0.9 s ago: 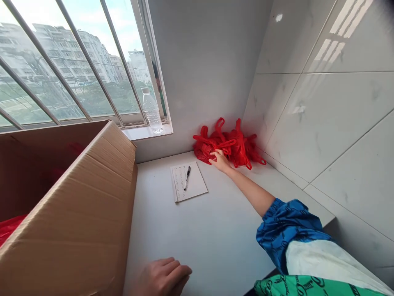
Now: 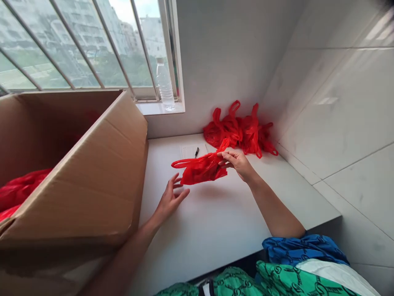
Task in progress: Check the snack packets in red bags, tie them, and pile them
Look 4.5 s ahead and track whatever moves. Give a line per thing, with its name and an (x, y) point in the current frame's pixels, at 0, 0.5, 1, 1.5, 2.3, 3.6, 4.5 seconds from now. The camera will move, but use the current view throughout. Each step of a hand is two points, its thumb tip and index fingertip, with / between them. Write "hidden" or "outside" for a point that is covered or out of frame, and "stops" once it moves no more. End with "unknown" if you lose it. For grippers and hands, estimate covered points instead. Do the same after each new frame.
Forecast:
red plastic bag of snacks: (203, 169) (200, 184) (201, 188) (202, 178) (215, 181) (218, 196) (212, 192)
left hand: (187, 189)/(180, 176) (187, 183)/(188, 180) (202, 175)/(201, 174) (194, 178)/(193, 168) (176, 171)/(181, 171) (204, 199)/(197, 202) (199, 184)/(199, 186)
right hand: (223, 155)/(217, 157) (211, 181)/(211, 170) (206, 175)/(207, 173) (214, 177)/(213, 168) (244, 153)/(238, 160) (223, 195)/(225, 196) (209, 181)/(204, 175)

